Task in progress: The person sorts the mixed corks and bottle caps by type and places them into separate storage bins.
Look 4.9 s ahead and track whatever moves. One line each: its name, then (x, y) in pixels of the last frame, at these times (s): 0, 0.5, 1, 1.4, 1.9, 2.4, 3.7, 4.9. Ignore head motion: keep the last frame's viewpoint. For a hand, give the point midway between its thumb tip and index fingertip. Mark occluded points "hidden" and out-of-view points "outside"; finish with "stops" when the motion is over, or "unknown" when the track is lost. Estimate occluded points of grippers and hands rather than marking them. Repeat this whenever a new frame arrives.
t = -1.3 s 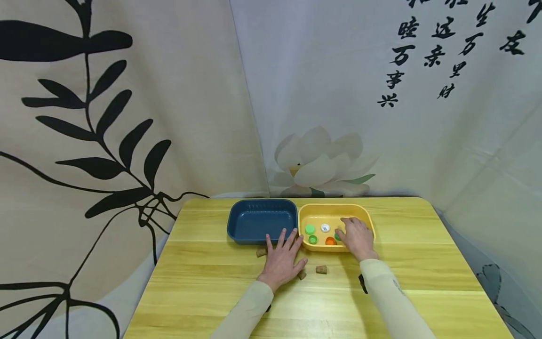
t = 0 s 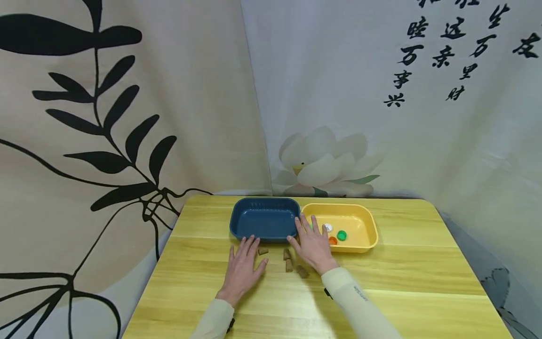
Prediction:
brown cork: (263, 250) (263, 250) (263, 250) (266, 251) (266, 254) (270, 268) (276, 232) hidden
yellow plastic bin: (340, 227) (340, 227) (349, 226) stops
dark blue plastic bin: (265, 219) (265, 219) (275, 220) (278, 225) stops
left hand: (258, 249) (252, 253) (261, 254) (263, 255) (264, 255) (266, 269) (271, 233) (282, 230)
right hand: (287, 228) (289, 229) (299, 228) stops

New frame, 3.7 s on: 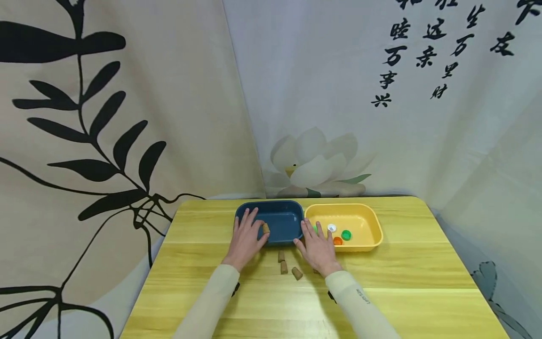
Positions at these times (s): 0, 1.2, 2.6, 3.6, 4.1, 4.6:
brown cork: (297, 273) (297, 273) (297, 273) (297, 276) (289, 269) (278, 259)
left hand: (261, 230) (272, 227) (294, 269) (292, 278) (284, 271) (273, 260)
right hand: (293, 230) (293, 231) (313, 220) (321, 227) (302, 233) (293, 236)

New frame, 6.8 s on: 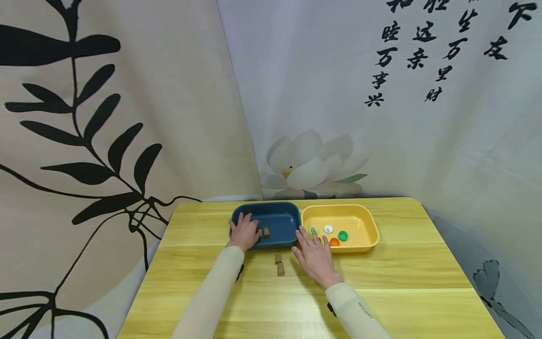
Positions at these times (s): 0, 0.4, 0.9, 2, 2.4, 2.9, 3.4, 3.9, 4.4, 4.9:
brown cork: (280, 269) (280, 269) (280, 269) hidden hidden hidden (280, 275) (277, 273) (276, 267) (269, 252)
left hand: (255, 227) (260, 222) (272, 249) (283, 277) (282, 279) (278, 278) (276, 276) (275, 277) (274, 264) (266, 251)

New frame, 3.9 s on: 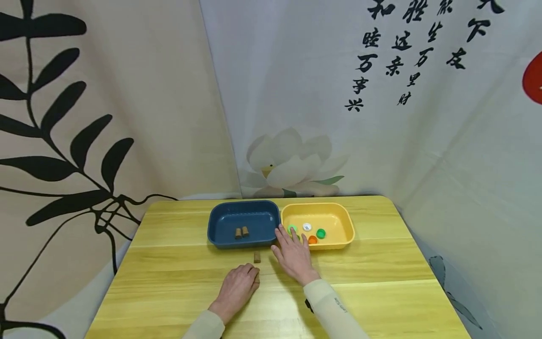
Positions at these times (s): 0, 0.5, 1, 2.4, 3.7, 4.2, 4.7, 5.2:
brown cork: (257, 273) (255, 267) (249, 252) (231, 226) (228, 228) (227, 230) stops
left hand: (254, 277) (253, 265) (246, 252) (228, 226) (228, 223) (236, 225) (248, 237) (267, 249)

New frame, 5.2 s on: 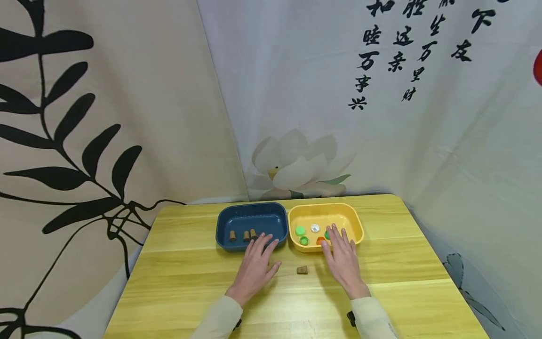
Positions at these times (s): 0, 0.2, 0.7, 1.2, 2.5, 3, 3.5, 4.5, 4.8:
brown cork: (302, 270) (302, 270) (302, 270) hidden (290, 274) (276, 263) (260, 251) (257, 229) (262, 228)
left hand: (274, 251) (284, 257) (302, 273) (306, 278) (289, 273) (274, 263) (259, 252) (256, 229) (260, 228)
right hand: (320, 234) (323, 237) (331, 240) (331, 241) (322, 240) (307, 239) (289, 241) (276, 242) (276, 242)

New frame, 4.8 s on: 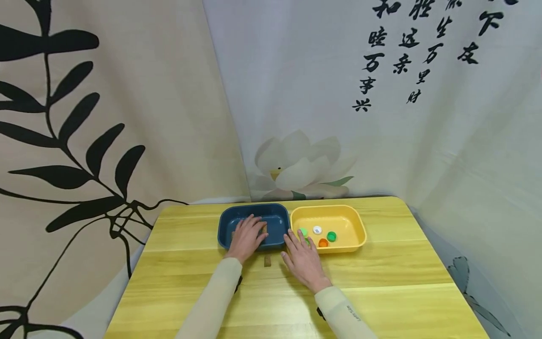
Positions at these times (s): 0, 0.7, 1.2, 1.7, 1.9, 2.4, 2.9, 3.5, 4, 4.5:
brown cork: (268, 261) (268, 261) (268, 261) (268, 261) (268, 261) hidden hidden (271, 272) (271, 273) (271, 277)
left hand: (262, 229) (263, 226) (261, 232) (264, 249) (264, 257) (268, 273) (267, 271) (268, 272) (269, 273) (268, 277)

